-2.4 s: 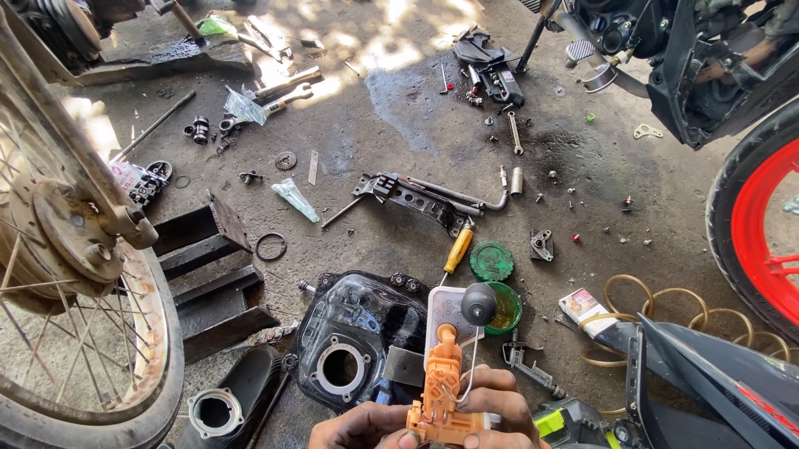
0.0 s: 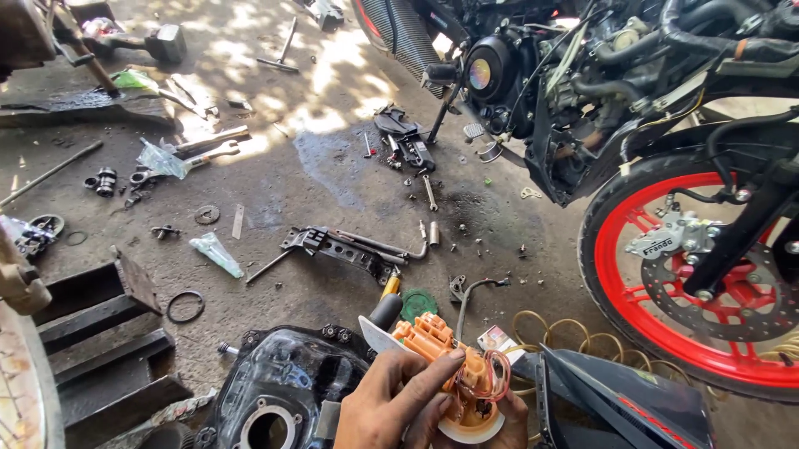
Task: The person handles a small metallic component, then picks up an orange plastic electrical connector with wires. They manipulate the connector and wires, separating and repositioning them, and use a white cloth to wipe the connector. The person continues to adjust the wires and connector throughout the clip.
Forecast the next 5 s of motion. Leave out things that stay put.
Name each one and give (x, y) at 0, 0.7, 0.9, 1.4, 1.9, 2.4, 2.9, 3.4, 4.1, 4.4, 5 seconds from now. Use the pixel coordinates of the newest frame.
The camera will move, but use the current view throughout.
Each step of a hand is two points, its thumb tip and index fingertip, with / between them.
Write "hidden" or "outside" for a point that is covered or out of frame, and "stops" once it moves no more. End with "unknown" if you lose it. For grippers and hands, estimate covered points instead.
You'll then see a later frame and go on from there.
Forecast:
orange fuel pump assembly with float, wires and hose: (452, 372) (448, 373) (451, 380) (469, 403) (464, 409) (430, 420) (415, 416) (408, 407) (408, 413) (406, 415) (401, 417)
left hand: (440, 402)/(458, 364) (441, 392)/(460, 347) (423, 395)/(448, 346) (452, 401)/(478, 371) (434, 425)/(448, 385) (401, 431)/(408, 418) (399, 419)/(377, 422) (363, 428)/(372, 403) outside/(385, 444) outside/(388, 443) (376, 445)/outside
right hand: (502, 393)/(469, 360) (485, 382)/(455, 354) (487, 378)/(446, 352) (498, 395)/(468, 362) (488, 408)/(453, 372) (447, 436)/(433, 394) (437, 441)/(428, 404) (420, 442)/(433, 409) outside/(448, 445) stops

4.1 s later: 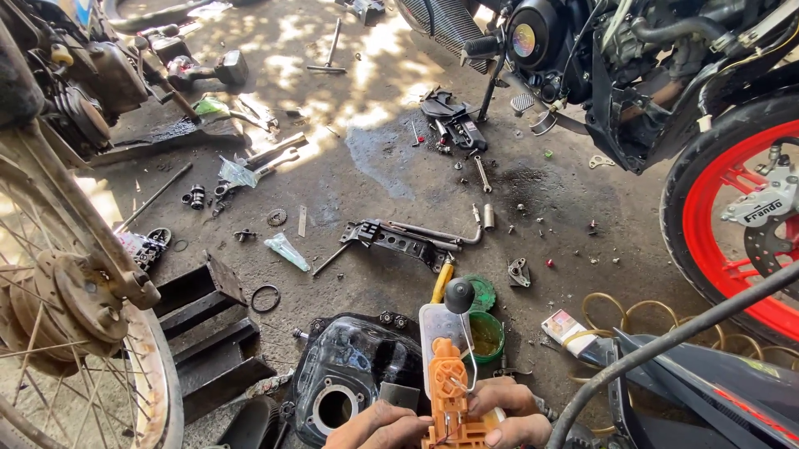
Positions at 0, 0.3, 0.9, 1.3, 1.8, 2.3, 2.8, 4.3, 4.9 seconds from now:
orange fuel pump assembly with float, wires and hose: (451, 402) (449, 403) (446, 405) (458, 399) (468, 392) (460, 369) (448, 372) (423, 390) (446, 391)
left hand: (421, 440)/(429, 431) (422, 444)/(431, 430) (424, 431)/(411, 442) (427, 432)/(431, 413) (446, 444)/(440, 411) (432, 437)/(406, 382) (423, 418)/(410, 388) (379, 358)/(390, 351) (409, 443)/(418, 438)
right hand: (476, 448)/(491, 435) outside/(489, 437) (475, 447)/(489, 438) (500, 431)/(497, 409) (463, 436)/(495, 425) (457, 414)/(480, 353) (443, 418)/(464, 362) (433, 431)/(437, 381) (461, 437)/(467, 374)

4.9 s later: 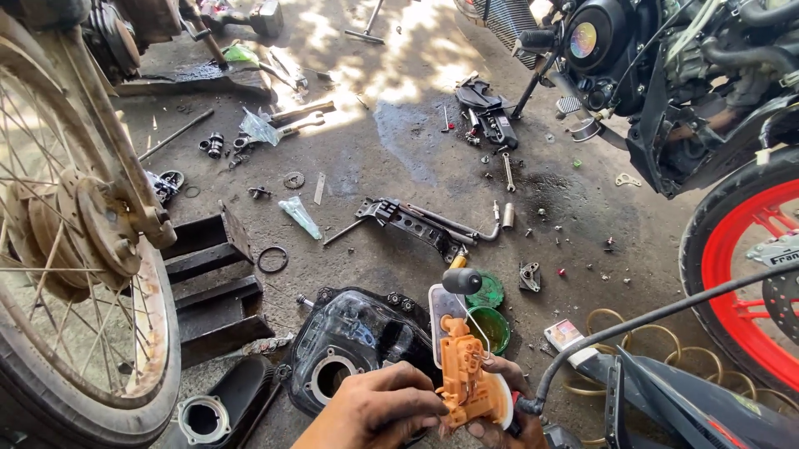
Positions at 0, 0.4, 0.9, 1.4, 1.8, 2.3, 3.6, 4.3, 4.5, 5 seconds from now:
orange fuel pump assembly with float, wires and hose: (467, 379) (460, 378) (459, 377) (463, 370) (485, 365) (471, 371) (468, 377) (462, 383) (459, 382) (450, 387)
left hand: (429, 425)/(441, 421) (434, 391)/(436, 388) (428, 393)/(432, 388) (415, 400)/(430, 391) (439, 419)/(458, 396) (438, 397)/(455, 383) (421, 427)/(451, 423) (434, 407)/(449, 392) (436, 397)/(443, 389) (421, 394)/(424, 397)
right hand: (472, 427)/(486, 366) (460, 424)/(476, 365) (459, 421)/(477, 368) (461, 411)/(485, 356) (482, 415)/(507, 350) (469, 421)/(489, 360) (475, 431)/(482, 363) (470, 437)/(473, 372) (467, 433)/(474, 368) (454, 437)/(464, 377)

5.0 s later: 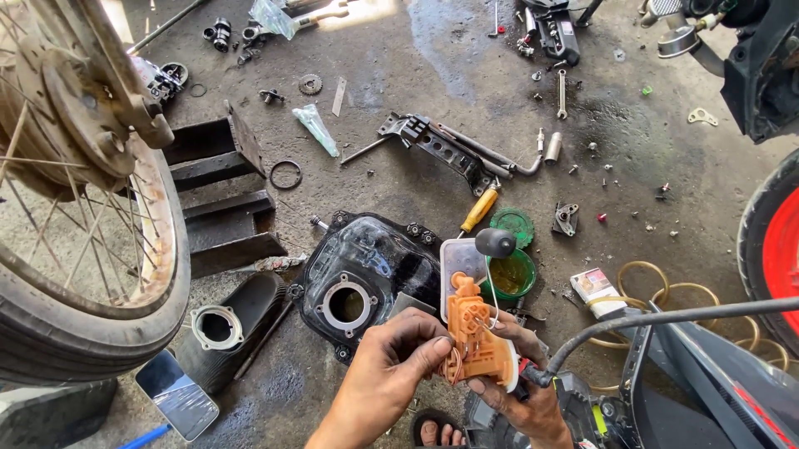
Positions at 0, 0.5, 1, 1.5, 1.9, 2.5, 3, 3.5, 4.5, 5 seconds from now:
orange fuel pump assembly with float, wires and hose: (477, 342) (477, 347) (485, 341) (499, 340) (496, 333) (488, 330) (475, 376) outside outside outside
left hand: (446, 347)/(448, 351) (441, 353)/(437, 347) (438, 371)/(447, 359) (452, 379)/(459, 367) (464, 373)/(458, 355) (440, 366)/(446, 339) (432, 407)/(428, 379) outside/(384, 422) outside outside/(408, 446)
right hand: (473, 389)/(492, 331) (471, 394)/(500, 339) (474, 387)/(513, 341) (526, 365)/(511, 318) (476, 380)/(524, 345) (476, 380)/(511, 327) (494, 415)/(495, 337) outside/(465, 363) outside outside/(453, 427)

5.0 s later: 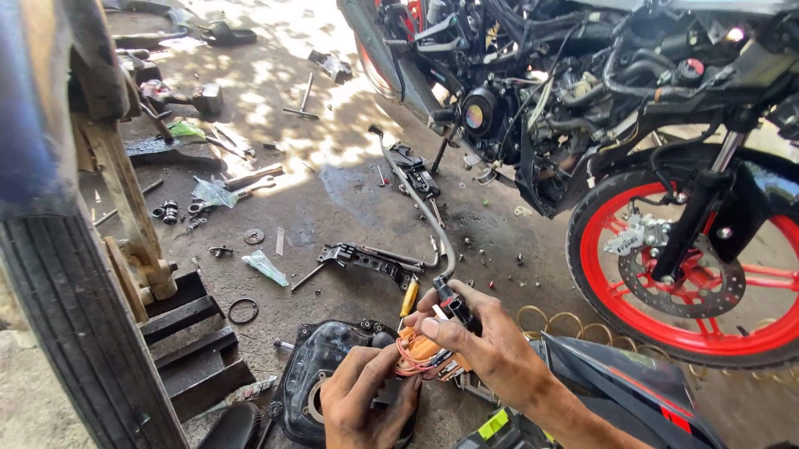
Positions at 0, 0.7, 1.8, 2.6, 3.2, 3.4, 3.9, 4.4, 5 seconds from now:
orange fuel pump assembly with float, wires and hose: (427, 347) (436, 332) (431, 331) (432, 329) (431, 326) (433, 324) (430, 322) (425, 319) (415, 345)
left hand: (415, 380)/(403, 345) (410, 359)/(401, 321) (402, 338)/(397, 316) (396, 334)/(395, 314) (404, 332)/(393, 313) (409, 333)/(395, 307) (405, 335)/(393, 308) (407, 343)/(392, 308) (392, 377)/(378, 352)
right hand: (429, 326)/(418, 320) (447, 292)/(419, 296) (454, 299)/(424, 296) (464, 293)/(429, 293) (451, 294)/(421, 294) (454, 293)/(423, 292) (440, 296)/(421, 291) (435, 309)/(420, 285) (429, 386)/(413, 316)

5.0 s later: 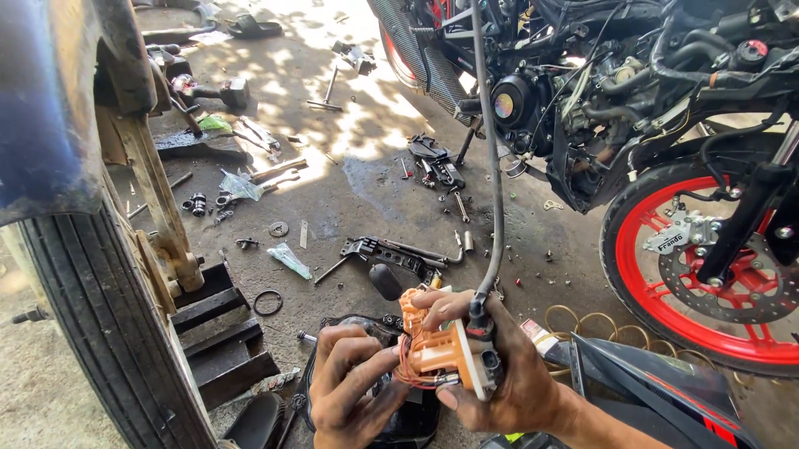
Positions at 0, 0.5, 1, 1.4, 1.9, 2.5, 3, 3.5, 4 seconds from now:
orange fuel pump assembly with float, wires and hose: (439, 349) (443, 358) (447, 356) (441, 355) (404, 342) (422, 343) (437, 351) (442, 369) (442, 375)
left hand: (414, 380)/(401, 354) (425, 388)/(412, 374) (429, 386)/(417, 370) (398, 393)/(385, 349) (392, 391)/(378, 347) (405, 407)/(388, 384) (429, 415)/(404, 397) (427, 422)/(414, 390) (437, 426)/(423, 400)
right hand: (454, 393)/(439, 321) (466, 400)/(444, 331) (468, 392)/(447, 320) (458, 400)/(455, 333) (426, 406)/(416, 320) (427, 403)/(435, 319) (438, 410)/(435, 321) (448, 414)/(424, 326) (452, 408)/(410, 326)

